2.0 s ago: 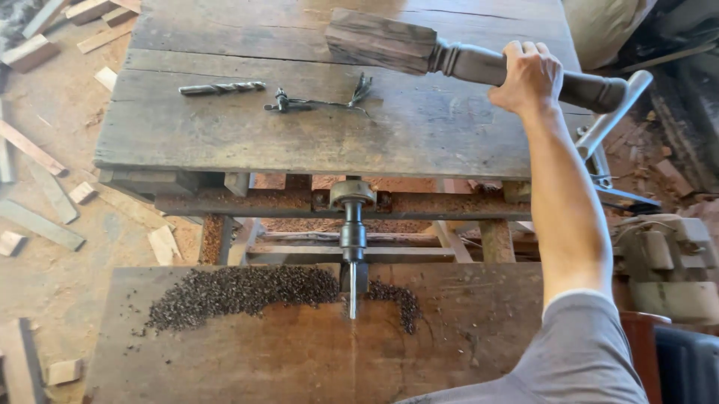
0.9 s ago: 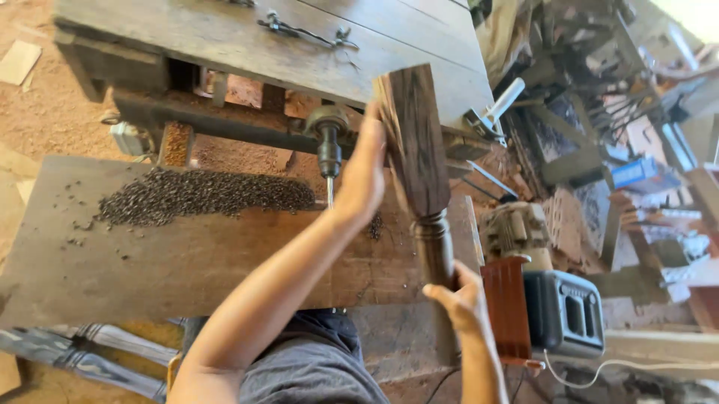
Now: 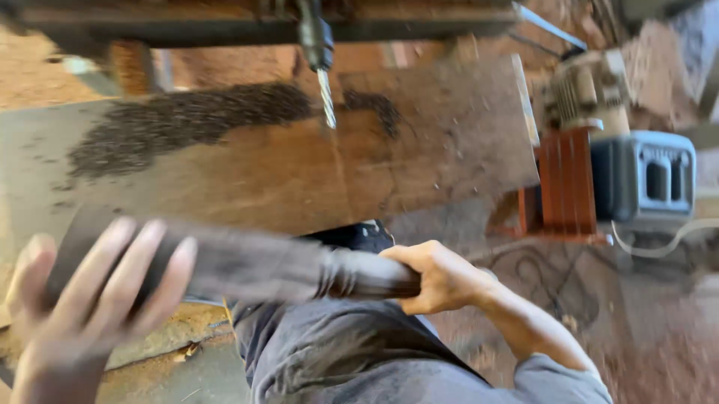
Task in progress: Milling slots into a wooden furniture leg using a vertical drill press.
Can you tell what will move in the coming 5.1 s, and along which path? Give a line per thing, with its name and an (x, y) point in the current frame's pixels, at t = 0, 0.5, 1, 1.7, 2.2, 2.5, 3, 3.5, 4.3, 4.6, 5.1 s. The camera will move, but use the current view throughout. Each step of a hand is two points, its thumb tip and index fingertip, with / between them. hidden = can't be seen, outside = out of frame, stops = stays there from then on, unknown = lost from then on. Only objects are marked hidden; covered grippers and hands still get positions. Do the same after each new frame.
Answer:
dark turned wooden furniture leg: (315, 272) (348, 289) (404, 244) (406, 158) (402, 109) (399, 84) (395, 73) stops
left hand: (181, 267)/(189, 246) (191, 310)/(190, 308) (271, 254)/(255, 229) (294, 195)/(284, 151) (315, 179)/(285, 134) (322, 158)/(291, 112) (315, 149)/(293, 107) (305, 146)/(293, 107) stops
right hand: (396, 292)/(384, 253) (424, 306)/(401, 271) (461, 267)/(451, 230) (396, 183)/(405, 143) (376, 141)/(382, 115) (351, 133)/(355, 106) (364, 129)/(354, 101) stops

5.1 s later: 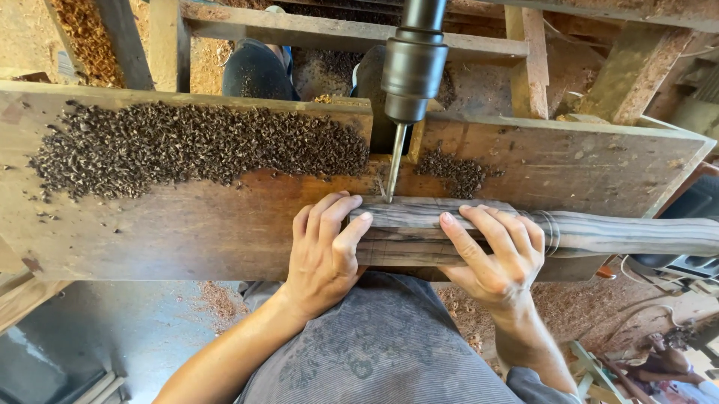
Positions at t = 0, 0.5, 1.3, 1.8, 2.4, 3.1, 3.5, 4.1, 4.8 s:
dark turned wooden furniture leg: (537, 232) (539, 227) (541, 227) (543, 225) (544, 223) (549, 224) (549, 224) (551, 223) (539, 256)
left hand: (356, 242)/(365, 216) (356, 237)/(365, 213) (354, 234)/(367, 212) (356, 233)/(368, 210) (358, 229)/(369, 206) (358, 223)/(369, 200) (358, 223)/(369, 199) (356, 218)/(369, 195) (358, 257)/(362, 235)
right hand: (444, 248)/(446, 217) (444, 245)/(446, 216) (446, 241)/(451, 212) (448, 237)/(453, 210) (450, 229)/(458, 202) (446, 224)/(464, 197) (450, 225)/(463, 197) (447, 224)/(464, 194) (439, 262)/(451, 232)

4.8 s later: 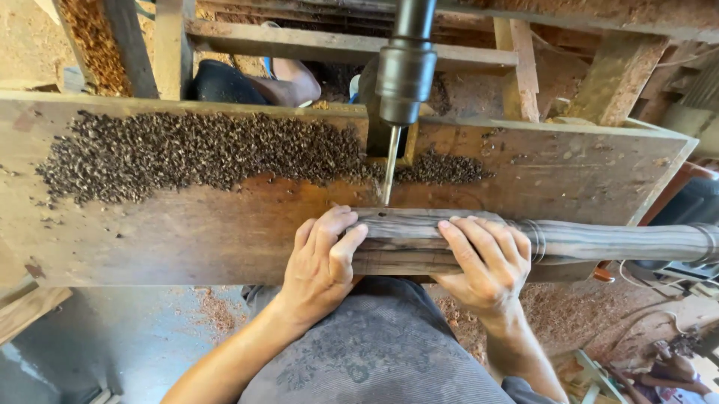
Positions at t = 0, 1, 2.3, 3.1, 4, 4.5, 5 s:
dark turned wooden furniture leg: (532, 241) (494, 306) (518, 265) (522, 257) (510, 295) (513, 295) (516, 257)
left hand: (356, 251)/(358, 226) (340, 298)/(344, 286) (402, 318)/(432, 264) (409, 322)/(439, 268) (374, 315)/(380, 277) (357, 282)/(367, 256) (364, 257)/(374, 250)
right hand: (436, 254)/(446, 222) (409, 304)/(413, 303) (443, 301)/(462, 285) (491, 279)/(516, 277) (450, 293)/(448, 286) (423, 295)/(447, 271) (418, 263)/(437, 241)

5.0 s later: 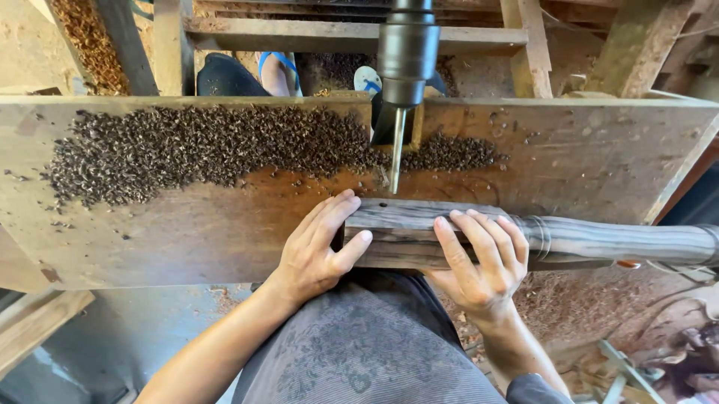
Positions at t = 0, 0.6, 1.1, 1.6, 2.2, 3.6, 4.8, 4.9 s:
dark turned wooden furniture leg: (532, 238) (533, 216) stops
left hand: (358, 242)/(368, 233) (364, 229)/(363, 218) (357, 228)/(363, 222) (358, 225)/(362, 218) (357, 220)/(361, 215) (358, 230)/(360, 211) (360, 233)/(363, 227) (360, 232)/(363, 226)
right hand: (419, 248)/(439, 222) (411, 239)/(437, 206) (414, 237)/(435, 204) (414, 233)/(435, 200) (413, 229)/(435, 196) (413, 228)/(435, 196) (417, 243)/(435, 207) (417, 242)/(435, 206)

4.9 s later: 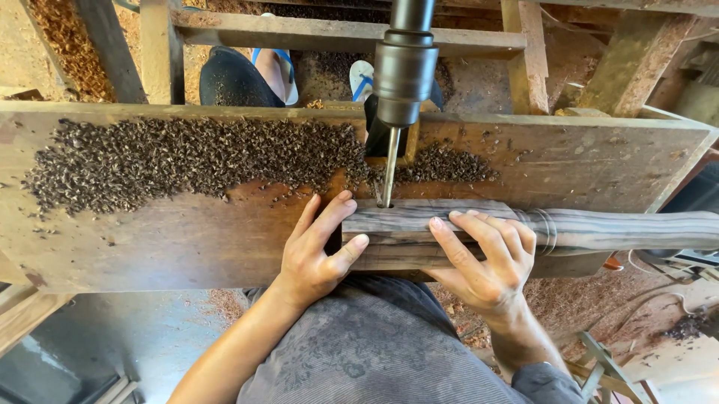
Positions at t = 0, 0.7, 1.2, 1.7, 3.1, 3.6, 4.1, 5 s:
left hand: (359, 244)/(363, 240) (358, 239)/(362, 235) (357, 232)/(362, 225) (358, 241)/(361, 231) (361, 241)/(365, 234) (364, 240)/(367, 235) (363, 239)/(368, 227) (351, 254)/(358, 250)
right hand: (416, 255)/(437, 223) (416, 256)/(438, 218) (418, 247)/(439, 208) (419, 255)/(438, 217) (426, 255)/(442, 218) (423, 254)/(442, 218) (432, 248)/(446, 211) (433, 257)/(454, 229)

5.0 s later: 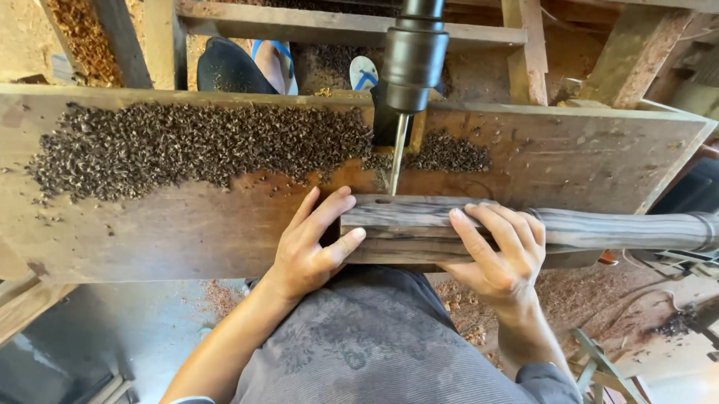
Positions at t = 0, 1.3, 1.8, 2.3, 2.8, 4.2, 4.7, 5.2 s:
dark turned wooden furniture leg: (532, 229) (532, 216) (535, 210) (538, 202) (539, 205) (537, 213) (538, 205) (536, 214)
left hand: (354, 241)/(361, 236) (353, 231)/(357, 222) (351, 224)/(356, 216) (351, 218)/(357, 207) (348, 218)/(356, 207) (355, 232)/(359, 223) (352, 224)/(357, 213) (359, 234)/(360, 224)
right hand: (435, 244)/(456, 216) (430, 233)/(452, 202) (437, 223)/(453, 195) (438, 220)/(456, 186) (437, 223)/(455, 188) (436, 235)/(456, 200) (438, 227)/(457, 189) (442, 242)/(455, 205)

